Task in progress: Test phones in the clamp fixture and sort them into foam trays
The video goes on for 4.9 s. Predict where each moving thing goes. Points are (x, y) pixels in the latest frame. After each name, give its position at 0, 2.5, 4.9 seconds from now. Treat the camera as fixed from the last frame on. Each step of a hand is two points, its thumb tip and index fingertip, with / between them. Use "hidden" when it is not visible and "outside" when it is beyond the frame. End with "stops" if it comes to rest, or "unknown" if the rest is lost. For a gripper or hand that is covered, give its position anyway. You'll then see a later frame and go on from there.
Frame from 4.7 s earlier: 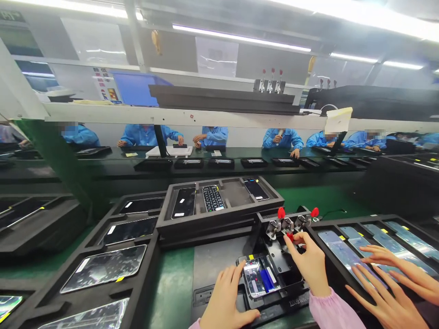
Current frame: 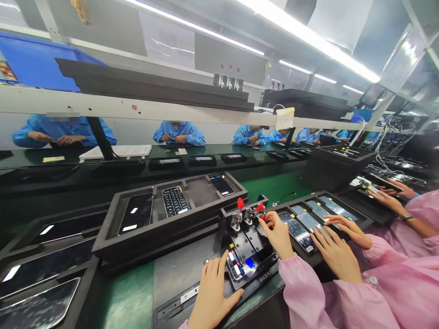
smartphone with yellow sticker: (242, 262) (162, 315) (200, 192)
smartphone with yellow sticker: (222, 186) (222, 186) (177, 292)
black sliding fixture carriage: (248, 280) outside outside
red-handled toggle clamp: (263, 218) (272, 203) (272, 203)
left hand: (238, 288)/(230, 253) (118, 327)/(119, 306) (131, 300)/(135, 283)
right hand: (265, 221)/(266, 217) (178, 324)/(167, 265) (198, 306)/(172, 253)

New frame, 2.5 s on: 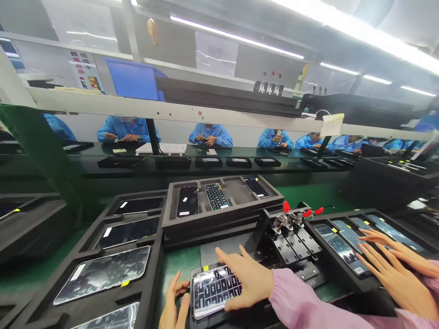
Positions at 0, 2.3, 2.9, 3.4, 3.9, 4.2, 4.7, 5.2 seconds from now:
smartphone with yellow sticker: (217, 290) (238, 190) stops
smartphone with yellow sticker: (256, 187) (229, 274) (227, 286) (232, 284) (264, 272) (263, 269) stops
black sliding fixture carriage: (223, 316) (223, 316) (223, 316) (223, 316) (271, 295) (271, 290) stops
red-handled toggle clamp: (286, 207) (286, 207) (286, 207) (286, 207) (294, 214) (282, 233) stops
left hand: (184, 290)/(179, 274) (193, 271)/(191, 258) (216, 261)/(218, 259) (222, 264)/(223, 270) (250, 258)/(250, 269) (246, 258)/(249, 252) (243, 253)/(244, 244) (244, 253)/(243, 244)
right hand: (231, 301)/(219, 249) (252, 291)/(226, 239) (250, 303)/(223, 253) (248, 290)/(231, 241) (293, 217)/(291, 207) (286, 256)/(286, 235) (299, 243)/(298, 238) (281, 233)/(286, 238)

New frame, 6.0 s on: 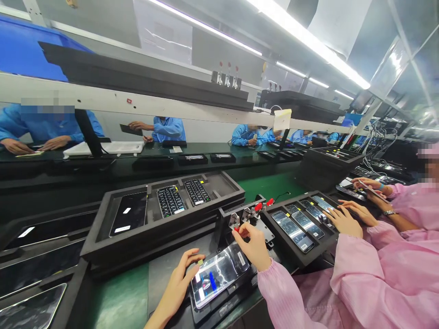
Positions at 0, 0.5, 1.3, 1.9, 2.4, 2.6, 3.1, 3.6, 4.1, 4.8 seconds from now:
smartphone with yellow sticker: (219, 274) (220, 274) (220, 274) (220, 274) (220, 274) (217, 277) (226, 269) stops
black sliding fixture carriage: (226, 295) (226, 295) (226, 295) (226, 295) (226, 295) (223, 297) (232, 287) stops
red-handled toggle clamp: (236, 230) (236, 230) (237, 230) (237, 230) (237, 231) (246, 216) (239, 204) stops
red-handled toggle clamp: (259, 207) (259, 207) (259, 207) (259, 207) (259, 207) (259, 207) (257, 214) (250, 225) stops
left hand: (197, 262)/(198, 251) (196, 266)/(199, 254) (200, 298)/(198, 260) unknown
right hand: (235, 232)/(240, 237) (235, 232)/(240, 238) (236, 232)/(241, 238) (237, 232)/(241, 238) (268, 228)/(268, 231) (287, 221)/(285, 222) (259, 222)/(258, 214) (247, 242)/(251, 222) (250, 227)/(249, 224) (250, 227)/(249, 231)

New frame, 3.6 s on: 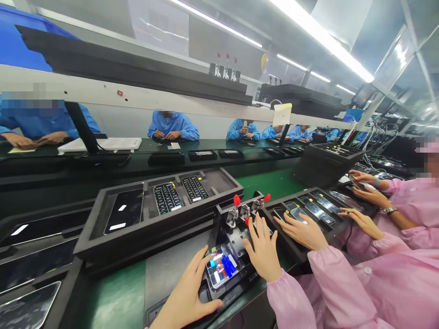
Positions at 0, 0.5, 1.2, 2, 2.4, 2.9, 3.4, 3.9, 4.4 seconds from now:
smartphone with yellow sticker: (224, 266) (223, 265) (223, 265) (223, 266) (223, 267) (227, 263) (239, 260) stops
black sliding fixture carriage: (230, 283) (229, 283) (229, 283) (229, 284) (229, 284) (234, 278) (244, 276) stops
red-handled toggle clamp: (248, 222) (248, 221) (248, 221) (248, 222) (247, 222) (256, 205) stops
red-handled toggle clamp: (268, 197) (268, 197) (268, 197) (268, 197) (268, 197) (269, 198) (259, 217) stops
right hand: (245, 239)/(249, 219) (248, 224)/(247, 221) (248, 224)/(247, 228) (246, 225)/(248, 229) (246, 225)/(247, 229) (268, 204)/(268, 197) (260, 228)/(261, 218) (256, 216)/(258, 217) (256, 217)/(256, 225)

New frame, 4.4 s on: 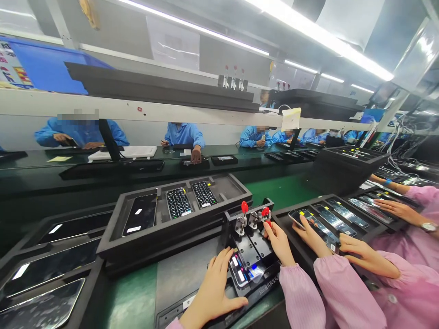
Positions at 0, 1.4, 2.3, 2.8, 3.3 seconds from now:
smartphone with yellow sticker: (246, 267) (245, 267) (228, 277) (174, 313) (177, 311)
black sliding fixture carriage: (251, 283) (251, 284) (235, 298) outside outside
red-handled toggle clamp: (268, 222) (268, 222) (279, 213) stops
left hand: (244, 303)/(234, 251) (243, 301)/(234, 251) (216, 315)/(216, 261) (106, 321)/(112, 299) (103, 320)/(113, 304)
right hand: (265, 224)/(266, 233) (265, 224)/(267, 234) (274, 248)/(276, 261) (205, 289)/(200, 288) (213, 286)/(192, 266)

